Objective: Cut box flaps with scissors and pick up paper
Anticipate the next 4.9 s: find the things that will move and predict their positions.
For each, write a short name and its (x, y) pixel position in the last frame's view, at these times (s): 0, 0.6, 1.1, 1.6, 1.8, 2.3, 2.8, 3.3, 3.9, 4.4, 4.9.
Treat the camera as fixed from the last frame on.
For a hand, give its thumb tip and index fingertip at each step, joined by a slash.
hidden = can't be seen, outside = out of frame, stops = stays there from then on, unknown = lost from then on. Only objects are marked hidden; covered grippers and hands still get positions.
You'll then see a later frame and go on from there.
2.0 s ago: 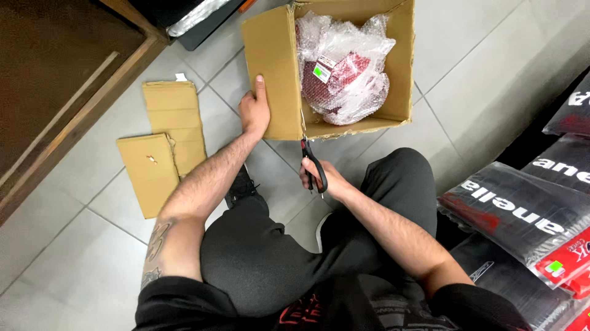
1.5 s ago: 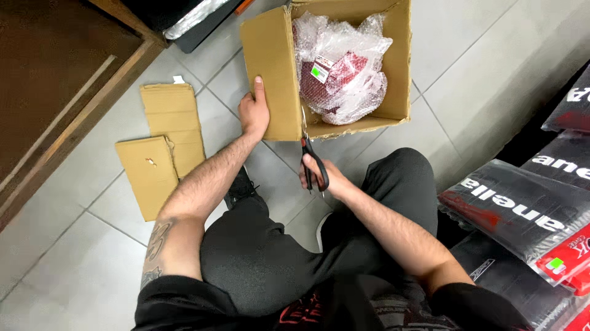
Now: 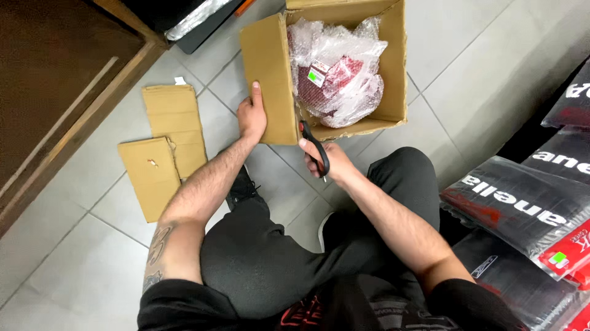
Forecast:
black and red scissors: (307, 134) (299, 126) (302, 124) (295, 114) (299, 114) (295, 102) (297, 103) (292, 93) (292, 86) (291, 89) (289, 82)
cardboard flap: (270, 79) (266, 82) (268, 83) (265, 84) (269, 84) (267, 87) (269, 90) (269, 91) (270, 100) stops
left hand: (257, 83)/(264, 105) (256, 85)/(262, 107) (257, 87)/(265, 108) (257, 87)/(264, 109) (258, 88)/(266, 109) (257, 91)/(265, 114) (260, 94)/(269, 116) (258, 94)/(268, 116) (259, 101)/(271, 124) (262, 107)/(274, 129) (262, 106)/(275, 129)
right hand: (298, 141)/(307, 161) (290, 129)/(294, 151) (295, 125)/(298, 150) (287, 115)/(288, 140) (288, 115)/(294, 138) (290, 101)/(291, 130) (289, 109)/(296, 131) (284, 97)/(289, 122) (285, 83)/(288, 112) (282, 92)/(288, 116) (282, 81)/(288, 110)

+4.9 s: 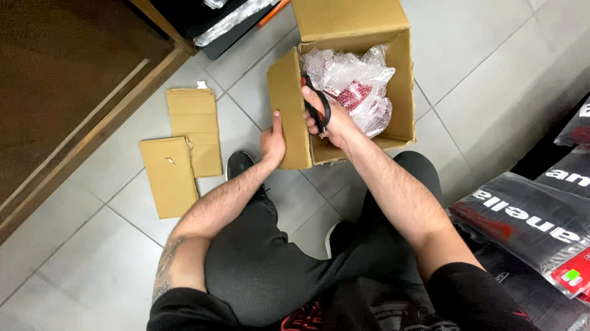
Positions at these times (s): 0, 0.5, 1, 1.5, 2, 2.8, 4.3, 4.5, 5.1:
black and red scissors: (309, 87) (306, 86) (303, 94) (294, 94) (295, 181) (323, 184) (317, 186) (318, 177) (319, 175)
open cardboard box: (358, 96) (358, 96) (358, 96) (359, 92) (339, 99) (355, 75) stops
cardboard flap: (289, 109) (284, 115) (274, 117) (241, 116) (196, 118) stops
cardboard flap: (350, 17) (350, 17) (350, 17) (350, 17) (291, 42) (289, 81) (282, 79) stops
red item in bubble wrap: (349, 93) (349, 93) (349, 93) (349, 93) (330, 105) (341, 78) stops
left hand: (280, 110)/(290, 134) (274, 117)/(284, 139) (262, 115)/(267, 136) (230, 119)/(231, 135) (197, 124)/(167, 110) (277, 88)/(277, 110) (269, 86)/(276, 109) stops
right hand: (302, 86)/(306, 114) (301, 81)/(300, 112) (301, 98)/(305, 121) (286, 97)/(292, 120) (296, 193)/(319, 193) (320, 199)/(329, 216) (312, 197)/(316, 217) (311, 188)/(313, 207) (314, 183)/(312, 200)

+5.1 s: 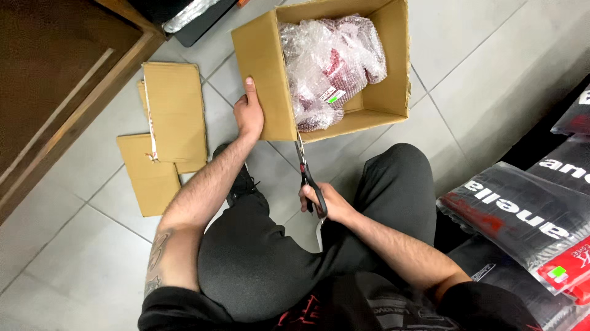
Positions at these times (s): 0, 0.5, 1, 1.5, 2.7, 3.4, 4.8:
black and red scissors: (306, 174) (301, 163) (306, 165) (303, 153) (297, 133) (296, 126) (293, 112)
cardboard flap: (264, 76) (264, 76) (265, 77) (264, 79) (263, 86) (263, 91) (264, 98)
left hand: (251, 79)/(262, 102) (252, 79)/(263, 103) (252, 79)/(264, 103) (253, 80)/(266, 104) (254, 87)/(268, 110) (254, 90)/(265, 111) (255, 96)/(268, 118)
right hand: (301, 183)/(300, 200) (294, 169)/(293, 188) (298, 177)/(305, 191) (292, 164)/(300, 179) (287, 140)/(295, 161) (286, 133)/(296, 153) (289, 116)/(296, 140)

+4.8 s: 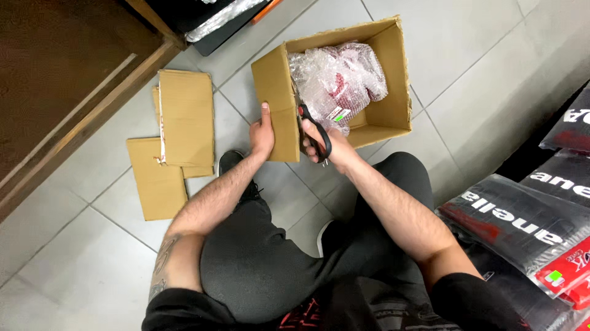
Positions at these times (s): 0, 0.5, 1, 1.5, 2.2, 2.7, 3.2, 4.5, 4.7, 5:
black and red scissors: (305, 117) (298, 106) (294, 97) (292, 89) (275, 168) (263, 147) (218, 68) outside stops
open cardboard box: (349, 87) (349, 87) (349, 87) (349, 87) (349, 87) (349, 87) (349, 87) (360, 89) (366, 84) (378, 93)
cardboard flap: (277, 104) (276, 104) (275, 108) (276, 109) (199, 111) stops
red item in bubble wrap: (335, 86) (335, 86) (335, 86) (335, 86) (335, 86) (335, 86) (335, 86) (331, 92) (334, 86) (345, 95)
left hand: (267, 103)/(276, 125) (268, 104)/(280, 128) (267, 108)/(278, 132) (268, 109)/(281, 134) (193, 115)/(175, 121) (263, 136)/(280, 142) (234, 70)/(223, 70) (278, 100)/(269, 87) (280, 91)/(278, 77) (284, 109)/(282, 90)
right hand: (302, 120)/(306, 144) (289, 112)/(297, 135) (286, 97)/(291, 123) (285, 91)/(289, 117) (271, 189)/(288, 190) (267, 168)/(265, 169) (292, 174)/(289, 172) (360, 141)/(374, 136) (370, 131)/(370, 136) (385, 138)/(400, 119)

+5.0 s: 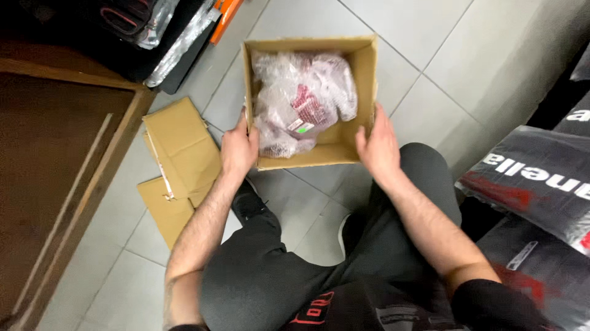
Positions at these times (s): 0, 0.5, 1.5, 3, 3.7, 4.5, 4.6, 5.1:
open cardboard box: (311, 103) (317, 112) (316, 117) (327, 125) stops
red item in bubble wrap: (301, 101) (304, 108) (306, 112) (313, 128) (305, 126) stops
white paper slip: hidden hidden hidden hidden (350, 107) (352, 137) (351, 134) (340, 75)
folded white paper slip: hidden hidden hidden hidden (333, 106) (325, 116) stops
left hand: (254, 127)/(249, 109) (257, 130)/(254, 112) (260, 129)/(253, 116) (266, 132)/(264, 122) stops
right hand: (364, 130)/(375, 105) (284, 168)/(285, 154) (282, 169)/(295, 142) (339, 99)/(347, 99) (354, 108)/(358, 130) (342, 131)/(346, 127) (342, 130)/(345, 125) (305, 160)/(327, 106)

